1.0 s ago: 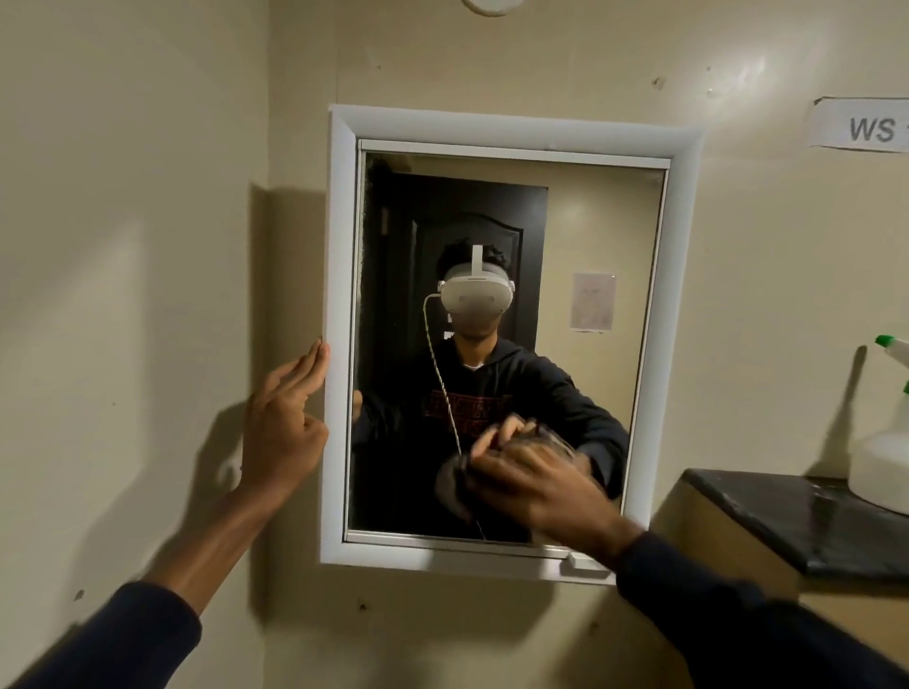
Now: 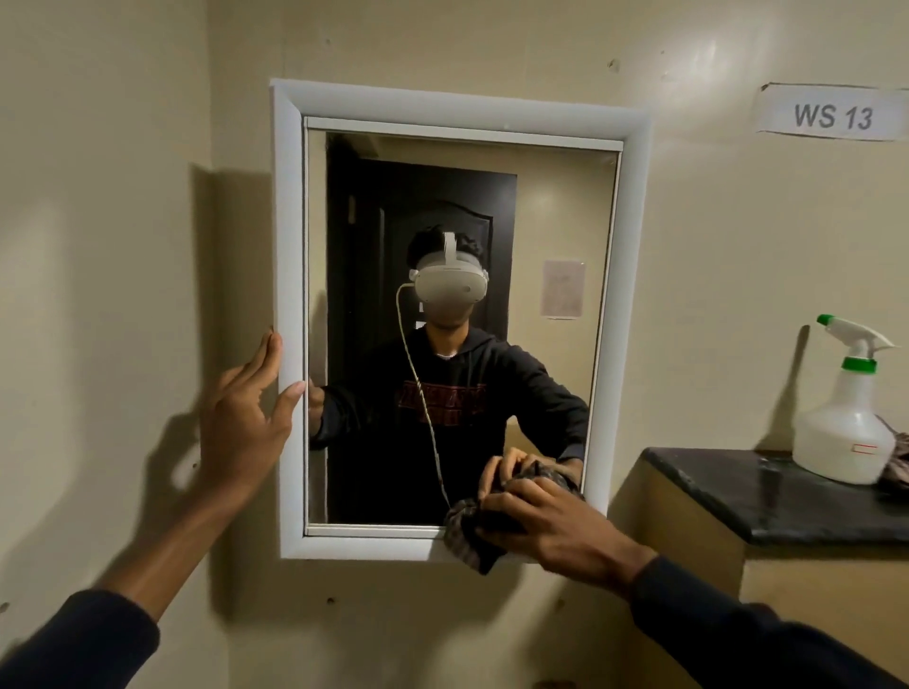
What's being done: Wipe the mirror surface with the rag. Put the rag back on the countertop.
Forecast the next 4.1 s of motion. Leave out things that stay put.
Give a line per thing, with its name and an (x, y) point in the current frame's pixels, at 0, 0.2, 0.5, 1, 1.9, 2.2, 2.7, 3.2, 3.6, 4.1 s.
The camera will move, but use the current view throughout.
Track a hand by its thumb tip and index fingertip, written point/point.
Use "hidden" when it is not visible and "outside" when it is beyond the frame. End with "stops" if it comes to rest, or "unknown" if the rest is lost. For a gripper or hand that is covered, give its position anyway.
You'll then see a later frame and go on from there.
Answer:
dark gray rag: (490, 523) (525, 367) (561, 166) (542, 486) (517, 329) (529, 305) (535, 309) (588, 320) (692, 364) (714, 450)
left hand: (298, 382)/(273, 334) (299, 385)/(273, 336) (298, 387)/(271, 338) (300, 387)/(273, 337) (375, 351)/(355, 287) (385, 354)/(368, 280) (404, 364)/(383, 286) (465, 368)/(451, 290) (573, 385)/(567, 312) (629, 421)/(626, 352)
right hand: (505, 533)/(472, 523) (528, 385)/(506, 368) (585, 185)/(564, 165) (555, 508)/(523, 483) (524, 368)/(498, 319) (527, 356)/(506, 293) (534, 358)/(514, 296) (604, 347)/(575, 303) (740, 392)/(718, 359) (732, 449)/(738, 444)

